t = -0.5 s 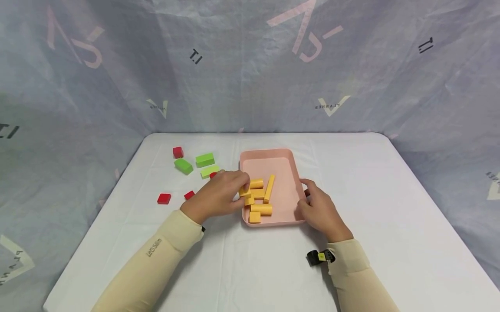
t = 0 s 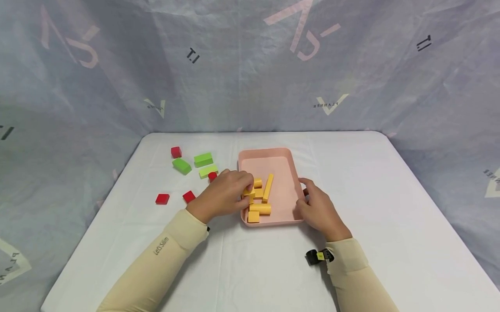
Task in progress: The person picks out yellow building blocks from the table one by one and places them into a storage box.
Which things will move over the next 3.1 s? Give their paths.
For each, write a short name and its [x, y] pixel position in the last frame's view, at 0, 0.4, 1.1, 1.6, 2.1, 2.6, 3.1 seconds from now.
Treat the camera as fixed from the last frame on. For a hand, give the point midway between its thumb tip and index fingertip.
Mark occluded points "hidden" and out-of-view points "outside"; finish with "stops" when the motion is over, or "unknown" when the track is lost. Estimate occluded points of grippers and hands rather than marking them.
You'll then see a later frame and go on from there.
small yellow block: [249, 192] [251, 192] [253, 192] [257, 192] [258, 194] [263, 195] [263, 195]
yellow cylinder block: [257, 183] [257, 183] [257, 183] [255, 178] stops

